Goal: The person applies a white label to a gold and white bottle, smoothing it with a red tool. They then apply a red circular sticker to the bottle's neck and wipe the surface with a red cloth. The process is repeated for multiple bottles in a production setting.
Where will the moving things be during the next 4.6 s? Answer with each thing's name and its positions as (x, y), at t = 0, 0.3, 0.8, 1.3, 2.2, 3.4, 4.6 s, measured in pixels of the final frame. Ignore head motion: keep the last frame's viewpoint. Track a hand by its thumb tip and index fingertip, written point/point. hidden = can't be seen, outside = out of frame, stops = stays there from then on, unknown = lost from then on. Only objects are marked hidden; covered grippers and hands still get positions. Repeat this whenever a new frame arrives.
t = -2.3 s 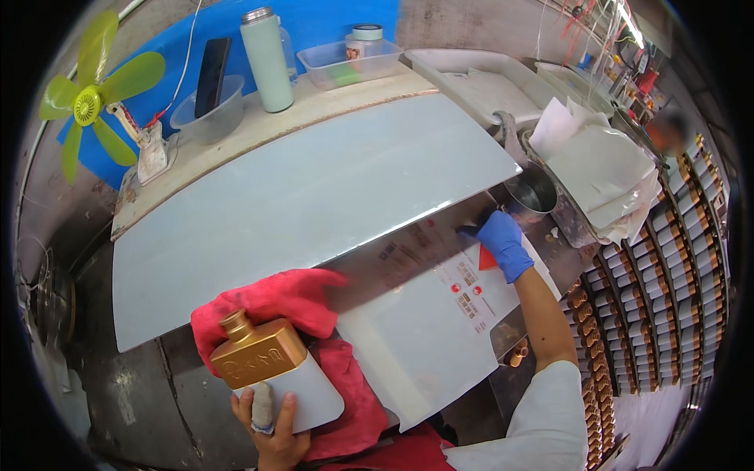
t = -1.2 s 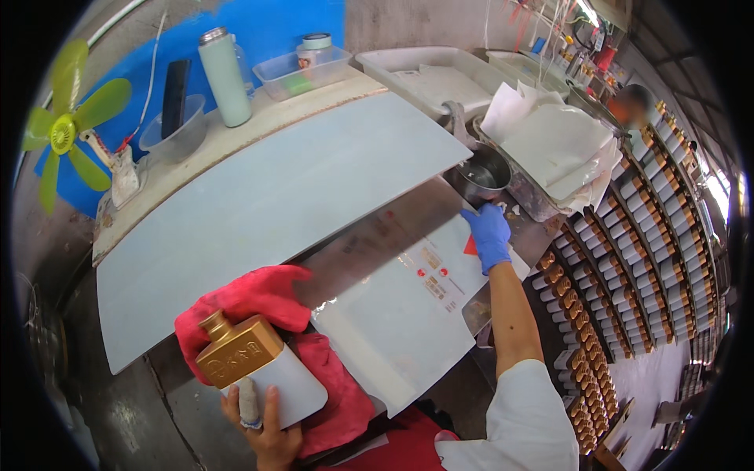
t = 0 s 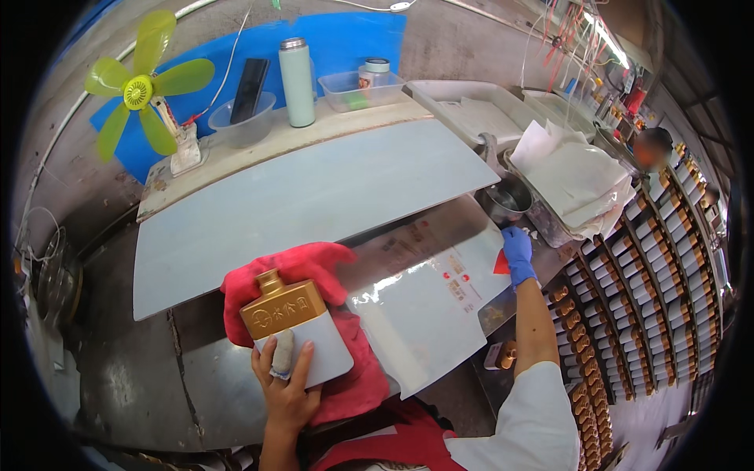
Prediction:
red plastic squeegee: (501, 264) (502, 266) (504, 262) (504, 276) (374, 389) hidden hidden
small clear decal strip: hidden hidden hidden (492, 235) (297, 354) (278, 290) (279, 289)
left hand: (318, 375)/(310, 348) (319, 375)/(309, 347) (319, 375)/(311, 347) (315, 379)/(308, 357) (286, 365)/(286, 356) (263, 293)/(261, 294) (272, 295)/(269, 276)
right hand: (503, 232)/(503, 233) (498, 235)/(501, 234) (507, 232)/(508, 230) (493, 240)/(495, 238) (313, 348)/(312, 341) (291, 282)/(296, 279) (290, 283)/(297, 281)

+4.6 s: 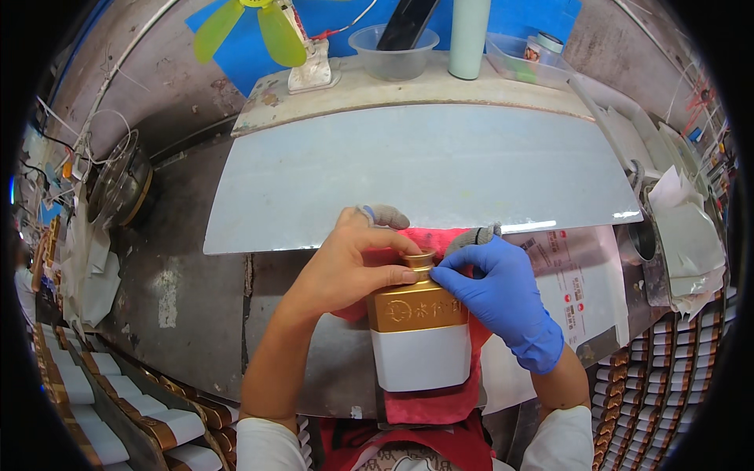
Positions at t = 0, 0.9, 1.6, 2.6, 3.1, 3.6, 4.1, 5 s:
gold and white bottle: (419, 327) (420, 328) (408, 328) (424, 350) (425, 342) (456, 372) (434, 353) (431, 381)
red plastic squeegee: hidden hidden hidden (524, 325) (530, 337) (528, 376) (523, 358) (543, 395)
left hand: (413, 280)/(414, 254) (411, 281)/(411, 255) (412, 280)/(413, 255) (405, 308)/(425, 288) (468, 416)/(435, 361) (444, 373)/(409, 332) (410, 393)/(411, 373) (428, 417)/(431, 384)
right hand: (441, 272)/(446, 269) (465, 275)/(465, 234) (441, 324)/(432, 262) (450, 298)/(439, 280) (462, 302)/(441, 280) (458, 337)/(433, 316) (451, 318)/(438, 307) (462, 374)/(443, 355)

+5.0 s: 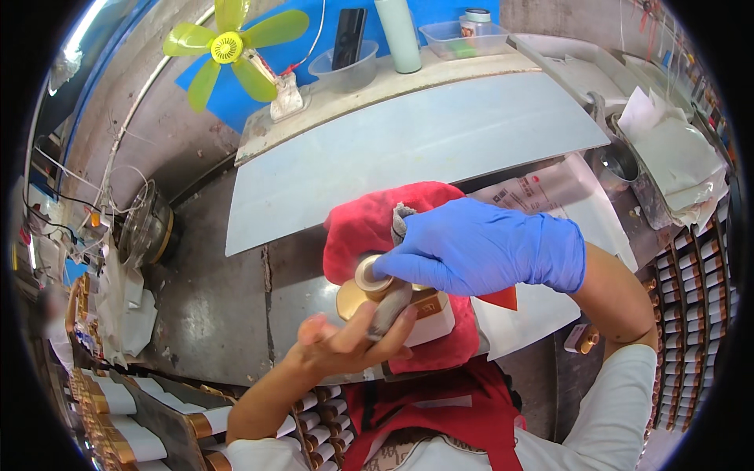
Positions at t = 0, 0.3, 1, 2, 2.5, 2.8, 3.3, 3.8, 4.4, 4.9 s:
gold and white bottle: (403, 309) (398, 310) (396, 281) (396, 275) (390, 266) stops
red plastic squeegee: (501, 298) (501, 303) (510, 261) (562, 209) (604, 240) (535, 350) hidden hidden hidden (449, 335)
clear label with red logo and text: hidden hidden hidden (539, 197) (504, 279) (462, 333) (410, 303) (404, 299) stops
left hand: (413, 349)/(406, 312) (391, 366)/(367, 322) (361, 295)/(335, 229) (363, 296)/(334, 252) (499, 296)/(498, 254) (443, 341)/(440, 331) (387, 314)/(379, 310) (381, 300)/(344, 266) (394, 289)/(353, 255) (387, 281)/(348, 254)
right hand: (402, 275)/(396, 273) (401, 278)/(403, 279) (424, 233)/(412, 221) (533, 180)/(532, 169) (525, 284)/(515, 271) (496, 342)/(485, 272) (436, 293)/(443, 289) (423, 297)/(451, 248) (424, 297)/(446, 253) (424, 274)/(448, 240)

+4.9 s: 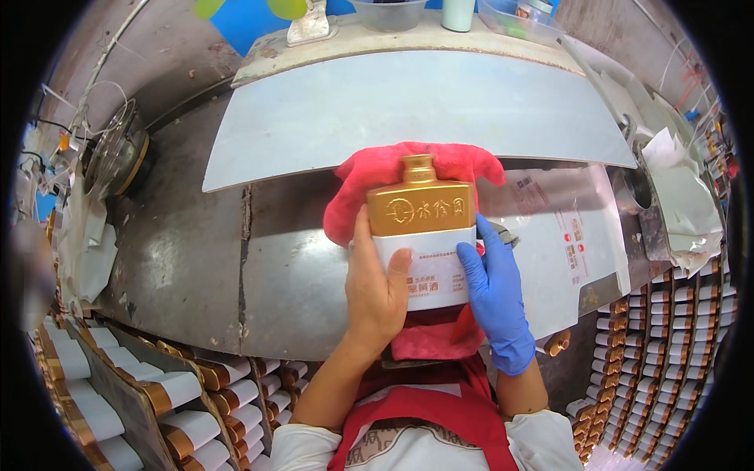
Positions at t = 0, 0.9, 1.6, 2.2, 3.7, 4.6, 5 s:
red plastic squeegee: (464, 324) (493, 324) hidden hidden (509, 274) (447, 274) (446, 272)
clear label with red logo and text: (429, 273) (429, 275) (426, 272) (426, 273) (423, 276) (410, 275) (409, 276)
left hand: (409, 252)/(363, 211) (378, 248)/(362, 204) (414, 278)/(368, 226) (395, 272)/(361, 223) (387, 259)/(362, 209) (421, 314)/(365, 239) (424, 316)/(364, 240)
right hand: (452, 252)/(477, 217) (492, 250)/(481, 231) (446, 278)/(466, 239) (445, 272)/(467, 238) (518, 287)/(520, 233) (449, 299)/(459, 256) (448, 296)/(458, 252)

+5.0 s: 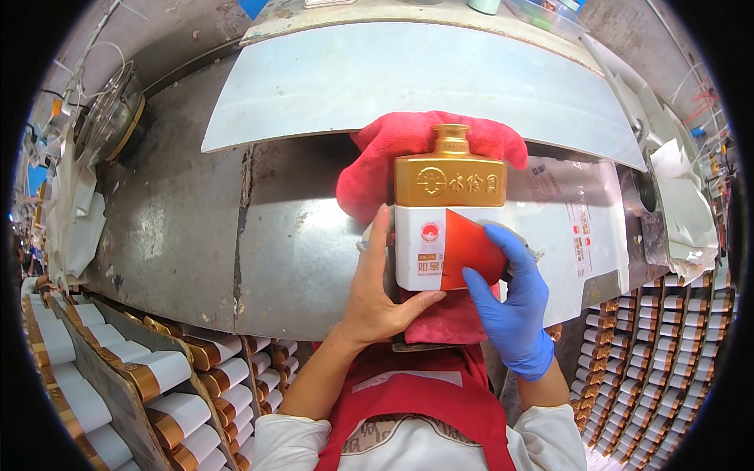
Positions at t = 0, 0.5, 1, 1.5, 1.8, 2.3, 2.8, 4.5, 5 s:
gold and white bottle: (450, 210) (456, 209) (454, 208) (454, 208) (457, 209) (582, 259) (566, 376) hidden hidden
gold and white bottle: hidden hidden hidden hidden hidden hidden hidden (74, 391) (444, 317)
red plastic squeegee: (470, 251) (481, 266) (440, 228) (479, 271) (528, 168) (568, 332) (550, 399) (541, 371) (518, 344)
clear label with red logo and text: (432, 252) (444, 249) (441, 256) (441, 256) (448, 252) hidden hidden hidden hidden
left hand: (439, 296)/(383, 210) (415, 265)/(380, 201) (393, 262)/(365, 202) (367, 274)/(341, 215) (415, 313)/(351, 219) (397, 270)/(354, 222) (399, 265)/(390, 209) unknown
right hand: (469, 277)/(486, 231) (481, 271)/(503, 236) (458, 264)/(448, 242) (497, 302)/(482, 301) (524, 166)/(512, 141) (544, 283)/(539, 261) (564, 379)/(564, 384) (522, 337)/(511, 335) (487, 318)/(495, 235)

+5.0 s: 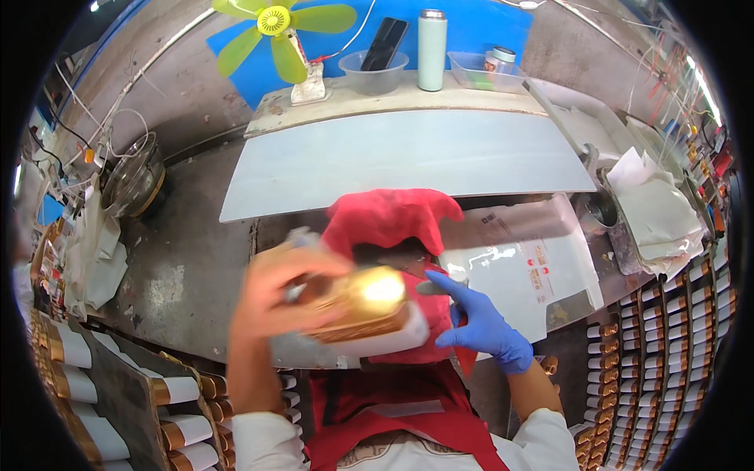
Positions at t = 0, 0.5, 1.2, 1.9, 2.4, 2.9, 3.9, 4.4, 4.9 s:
gold and white bottle: (368, 312) (403, 269) (400, 267) stops
red plastic squeegee: (465, 357) (460, 333) (515, 236) (513, 238) (521, 238) (514, 243) (484, 403) (477, 375) (476, 385)
clear label with red logo and text: (495, 225) (495, 225) (495, 225) (495, 225) (494, 217) (498, 217) (411, 357) (409, 351) (424, 350)
left hand: (335, 306)/(340, 267) (393, 293)/(354, 246) (387, 293)/(350, 246) (387, 290)/(350, 242) (389, 286)/(351, 238) (386, 290)/(349, 241) (421, 360)/(418, 352) (402, 368)/(410, 360) (406, 356)/(413, 343)
right hand: (434, 336)/(434, 273) (430, 300)/(435, 267) (490, 214)/(493, 206) (490, 212)/(491, 207) (496, 226)/(496, 203) (499, 212)/(500, 206) (453, 380)/(464, 321) (426, 376)/(415, 346) (450, 350)/(449, 343)

